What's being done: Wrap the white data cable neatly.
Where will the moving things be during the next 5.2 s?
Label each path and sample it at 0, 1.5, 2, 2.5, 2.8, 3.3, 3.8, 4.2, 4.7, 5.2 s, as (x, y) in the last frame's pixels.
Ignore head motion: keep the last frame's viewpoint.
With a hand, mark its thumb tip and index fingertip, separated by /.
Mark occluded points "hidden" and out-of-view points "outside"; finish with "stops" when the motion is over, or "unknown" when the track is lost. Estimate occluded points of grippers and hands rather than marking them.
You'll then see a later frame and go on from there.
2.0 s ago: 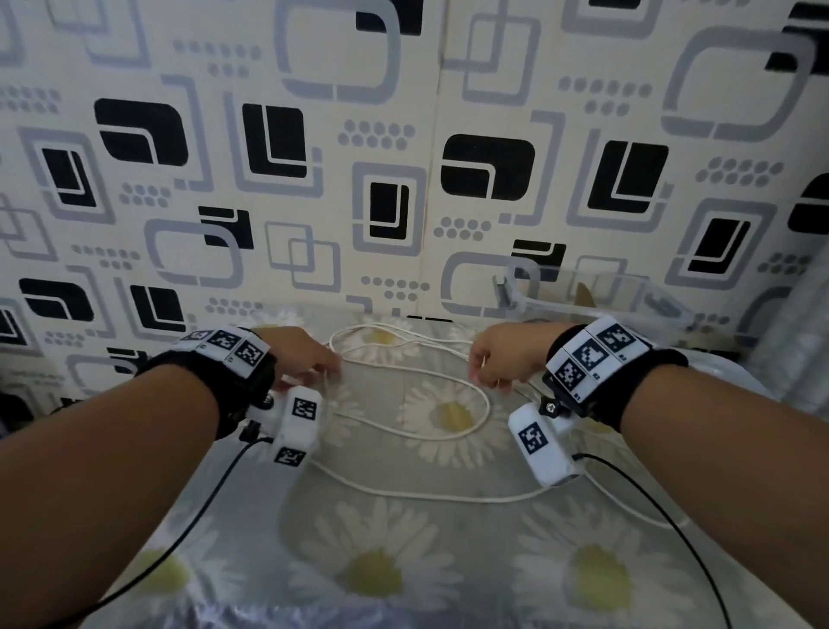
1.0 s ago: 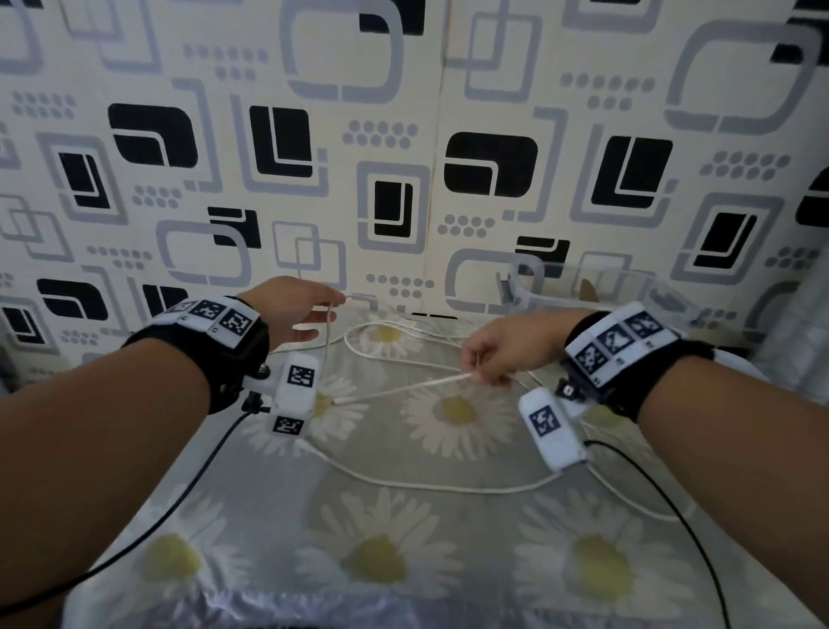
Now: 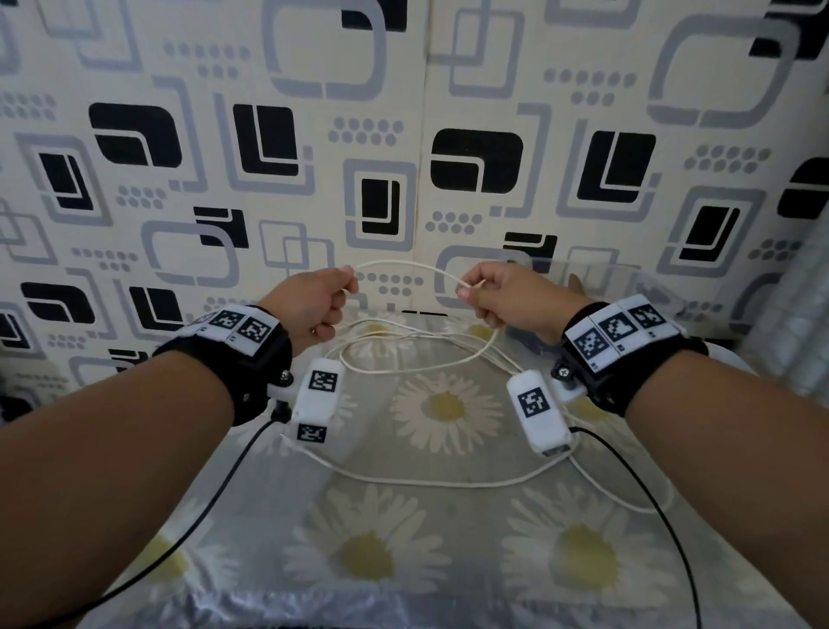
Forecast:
white data cable: (421, 370) (390, 342) (418, 396) (431, 376) (405, 328) (405, 324) (398, 322) (381, 345) (381, 356) (412, 375)
left hand: (349, 268)/(353, 290) (367, 283)/(386, 287) (400, 304)/(401, 321) (390, 292)/(392, 318) (346, 276)/(356, 296) (335, 280)/(345, 299) (325, 278)/(328, 295) (327, 282)/(330, 282) (374, 296)/(391, 298) (404, 321)/(404, 338)
right hand: (457, 290)/(458, 294) (397, 335)/(392, 334) (401, 314)/(402, 308) (412, 311)/(421, 289) (396, 349)/(378, 348) (432, 310)/(425, 305) (430, 339)/(425, 339) (403, 358)/(396, 355) (396, 356)/(390, 351) (398, 336)/(412, 328)

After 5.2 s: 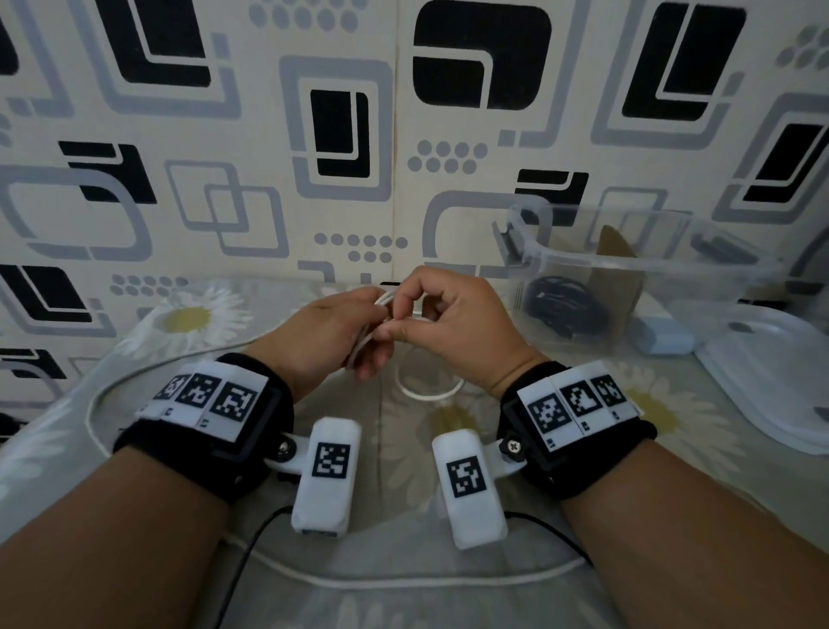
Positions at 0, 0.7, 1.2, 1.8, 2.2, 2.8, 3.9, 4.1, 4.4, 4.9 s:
white data cable: (402, 386) (377, 301) (379, 304) (354, 298) (355, 301) (347, 327) (383, 307) (387, 318) (381, 329) (376, 299)
left hand: (386, 307)/(387, 332) (363, 274)/(370, 307) (326, 256)/(321, 290) (298, 241)/(277, 274) (276, 246)/(268, 261) (309, 246)/(332, 234) (384, 308)/(382, 334) (387, 290)/(401, 346) (404, 290)/(392, 341) (356, 265)/(339, 312)
right hand: (378, 331)/(399, 319) (416, 299)/(398, 295) (424, 255)/(421, 258) (433, 300)/(411, 302) (417, 329)/(377, 320) (397, 353)/(357, 347) (380, 326)/(409, 312) (385, 320)/(412, 310) (394, 311)/(407, 305) (398, 328)/(403, 287)

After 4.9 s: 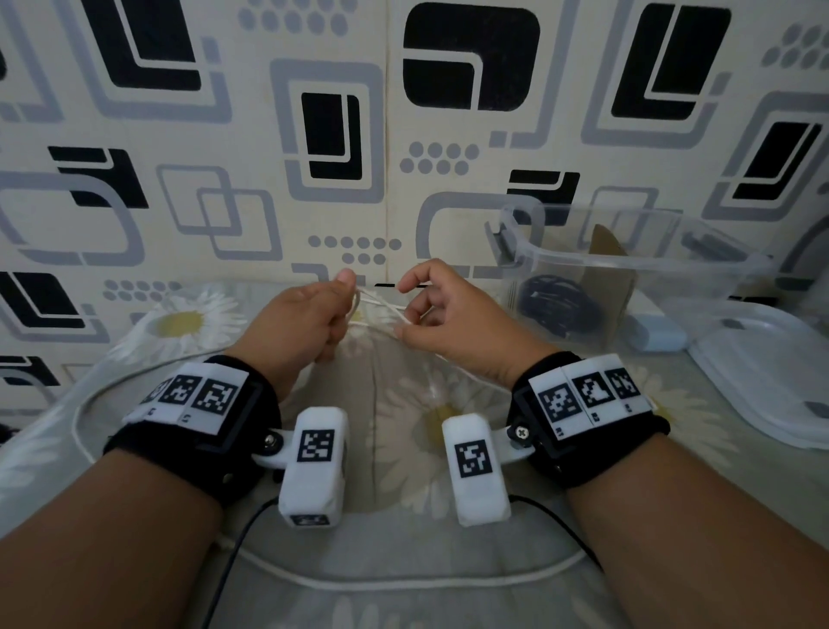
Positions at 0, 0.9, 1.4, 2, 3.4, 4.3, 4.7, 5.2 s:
white data cable: (369, 301) (358, 297) (345, 296) (336, 308) (370, 299) (416, 288) (400, 308) (386, 284)
left hand: (349, 267)/(332, 315) (263, 238)/(278, 284) (273, 232)/(267, 277) (276, 248)/(269, 258) (383, 332)/(381, 324) (301, 260)/(316, 277) (286, 260)/(293, 268) (271, 261)/(278, 268)
right hand: (392, 329)/(396, 289) (426, 275)/(408, 269) (429, 297)/(413, 293) (402, 359)/(354, 326) (389, 293)/(401, 303) (469, 223)/(498, 273) (430, 266)/(427, 275) (426, 257)/(442, 305)

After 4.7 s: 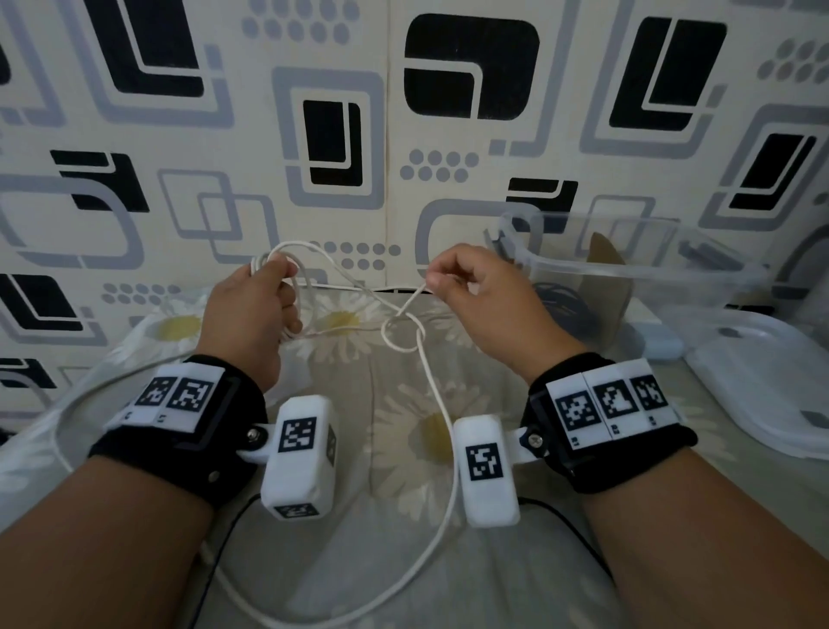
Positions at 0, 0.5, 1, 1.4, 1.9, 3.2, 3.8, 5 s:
white data cable: (399, 314) (385, 290) (363, 257) (366, 286) (362, 290) (374, 291) (357, 288) (369, 314)
left hand: (286, 266)/(293, 274) (271, 266)/(278, 273) (274, 266)/(283, 275) (281, 265)/(292, 275) (280, 270)/(285, 278) (276, 259)/(284, 269) (238, 260)/(232, 269) (333, 278)/(318, 291)
right hand: (429, 272)/(426, 282) (425, 264)/(441, 311) (439, 259)/(443, 278) (476, 221)/(467, 204) (453, 233)/(431, 255) (452, 308)/(444, 315) (430, 279)/(427, 294) (441, 271)/(449, 291)

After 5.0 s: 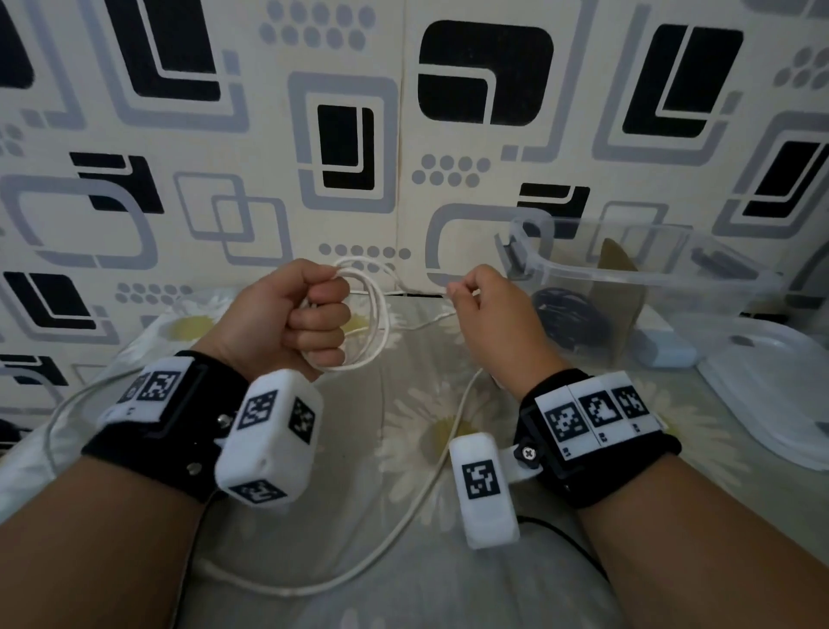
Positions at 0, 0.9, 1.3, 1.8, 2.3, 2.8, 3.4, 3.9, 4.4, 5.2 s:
white data cable: (381, 318) (320, 312) (323, 330) (380, 316) (383, 307) (395, 290) (369, 274) (388, 328) (389, 335) (354, 296)
left hand: (346, 281)/(332, 294) (223, 249)/(228, 265) (269, 247)/(277, 244) (372, 305)/(372, 326) (383, 307)/(378, 336) (317, 259)/(332, 282) (287, 248)/(304, 268) (348, 283)/(333, 306) (357, 274)/(361, 293) (272, 224)/(293, 218)
right hand: (452, 276)/(460, 296) (410, 361)/(391, 357) (412, 354)/(374, 342) (417, 316)/(410, 291) (416, 309)/(420, 279) (444, 293)/(450, 299) (457, 277)/(437, 263) (393, 310)/(402, 311) (403, 306)/(420, 340) (419, 291)/(410, 308)

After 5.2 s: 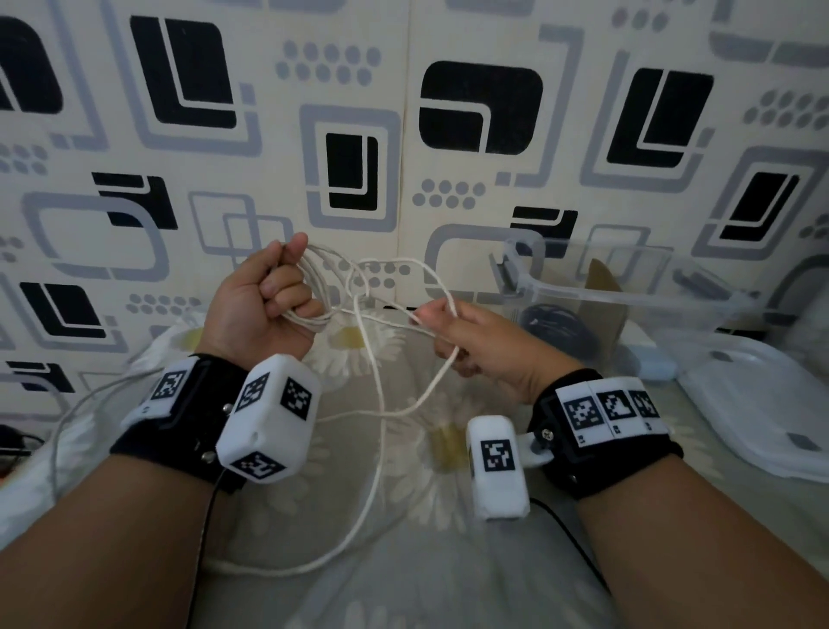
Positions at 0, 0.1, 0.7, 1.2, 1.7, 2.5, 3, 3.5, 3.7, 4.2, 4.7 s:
white data cable: (359, 311) (342, 304) (350, 180) (363, 166) (408, 214) (443, 234) (442, 261) (436, 326) (419, 279) (429, 284) (395, 310)
left hand: (284, 244)/(305, 240) (270, 234)/(286, 227) (210, 164)/(228, 154) (328, 171)/(370, 188) (426, 206)/(451, 227) (403, 213)/(419, 247) (314, 232)/(323, 255) (411, 236)/(424, 270) (412, 246)/(426, 264) (403, 278)/(401, 327) (379, 261)/(348, 308)
right hand: (418, 307)/(410, 322) (457, 264)/(412, 313) (724, 290)/(714, 320) (651, 336)/(655, 345) (425, 258)/(413, 310) (531, 246)/(531, 301) (648, 313)/(662, 359) (525, 391)/(485, 319) (455, 404)/(428, 328) (548, 228)/(525, 252) (501, 250)/(504, 272)

